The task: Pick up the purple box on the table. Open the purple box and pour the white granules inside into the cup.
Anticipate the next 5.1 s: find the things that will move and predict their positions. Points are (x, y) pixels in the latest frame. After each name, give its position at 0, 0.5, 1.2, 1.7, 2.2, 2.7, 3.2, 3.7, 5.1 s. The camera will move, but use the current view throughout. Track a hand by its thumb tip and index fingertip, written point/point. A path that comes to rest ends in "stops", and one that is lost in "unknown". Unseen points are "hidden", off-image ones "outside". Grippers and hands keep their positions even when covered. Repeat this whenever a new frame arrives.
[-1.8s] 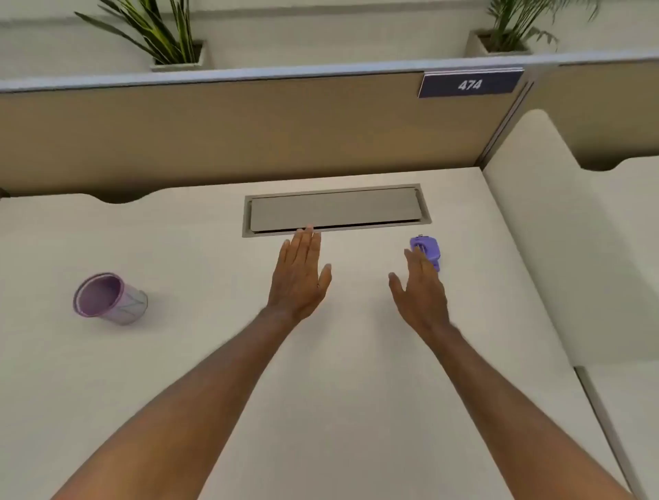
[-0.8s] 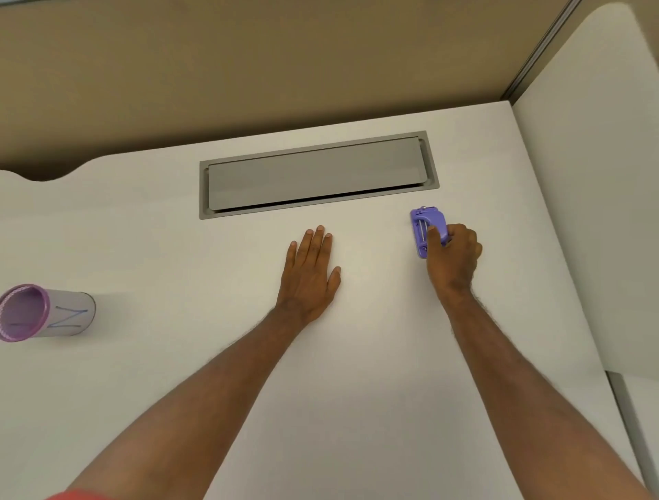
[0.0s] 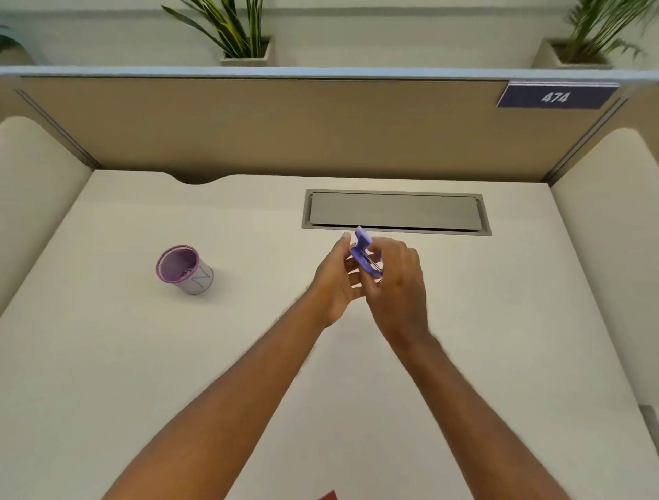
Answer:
purple box-shaped hole punch: (366, 255) (187, 309) (139, 327) (145, 329) (146, 327) (145, 327) (140, 313) (142, 297) (149, 238)
clear plastic lid: hidden (228, 296) (192, 316) (177, 317) (242, 290) (251, 317) (252, 324) stops
left hand: (349, 240)/(369, 249) (182, 283)/(215, 289) (141, 299)/(176, 306) (144, 298)/(168, 304) (143, 301)/(170, 307) (141, 301)/(166, 306) (136, 287)/(162, 288) (137, 273)/(168, 270) (150, 250)/(153, 242)
right hand: (361, 271)/(373, 247) (210, 343)/(189, 316) (161, 354)/(139, 334) (154, 333)/(136, 320) (226, 298)/(228, 293) (237, 335)/(248, 327) (155, 288)/(157, 292) (151, 277)/(152, 283) (172, 234)/(165, 226)

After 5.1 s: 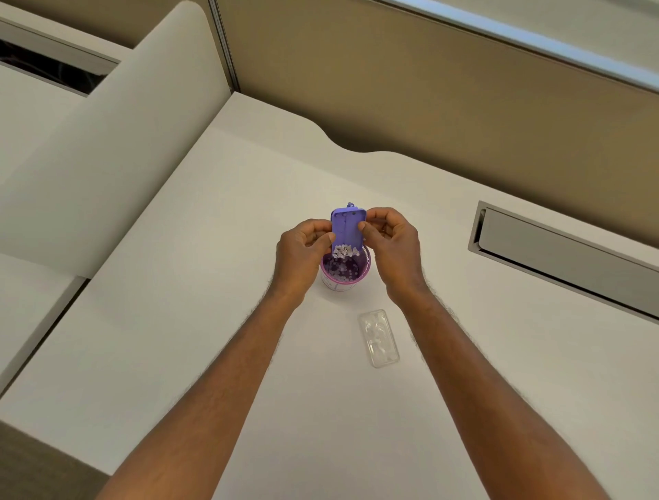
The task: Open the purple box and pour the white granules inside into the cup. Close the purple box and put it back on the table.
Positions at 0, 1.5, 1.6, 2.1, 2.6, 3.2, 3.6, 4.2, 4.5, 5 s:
purple box-shaped hole punch: (348, 230) (354, 243) (354, 245) (355, 243) (353, 239) (338, 246) (339, 253) (355, 283) (366, 306) (370, 325)
clear plastic lid: (379, 338) (379, 338) (379, 338) (379, 338) (379, 338) (379, 338) (374, 335) (381, 291) (370, 300) (369, 310)
left hand: (329, 238)/(334, 228) (328, 251)/(334, 239) (330, 254)/(335, 240) (333, 253)/(339, 240) (337, 235)/(336, 228) (326, 237)/(341, 229) (326, 244)/(337, 230) (345, 269)/(361, 258) (346, 284)/(376, 279) (359, 304)/(372, 287)
right hand: (364, 228)/(364, 218) (361, 255)/(355, 242) (363, 258)/(357, 245) (364, 259)/(361, 245) (368, 242)/(366, 234) (392, 281)/(386, 273) (365, 354)/(377, 327) (402, 302)/(408, 290) (391, 311)/(394, 303) (394, 323)/(398, 304)

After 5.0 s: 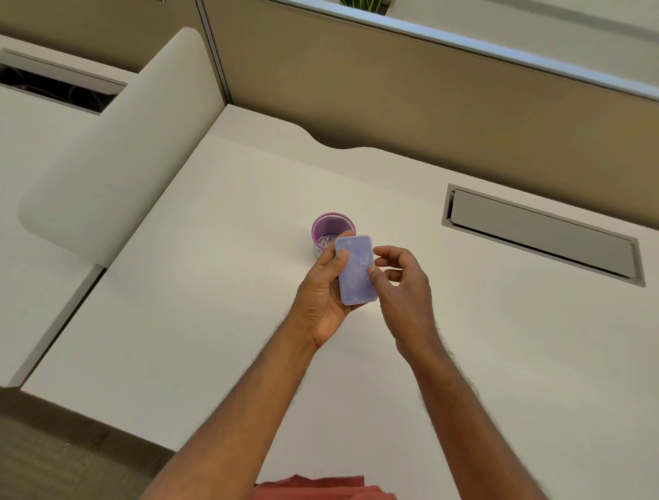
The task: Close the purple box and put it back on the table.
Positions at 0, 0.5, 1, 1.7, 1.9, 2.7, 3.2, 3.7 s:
purple box-shaped hole punch: (356, 270) (387, 292) (450, 289) (577, 319) (607, 327) outside (657, 316) (651, 318)
clear plastic lid: (356, 270) (392, 295) (467, 293) hidden hidden hidden hidden hidden
left hand: (346, 254)/(356, 241) (384, 274)/(391, 259) (455, 277)/(441, 257) (573, 299)/(563, 288) (612, 309)/(586, 293) (623, 320)/(610, 304) (574, 325)/(565, 300) (569, 328)/(562, 301)
right hand: (375, 264)/(377, 250) (406, 260)/(405, 263) (453, 326)/(471, 293) (605, 343)/(589, 323) (639, 350)/(619, 324) outside outside/(658, 323) outside/(654, 334)

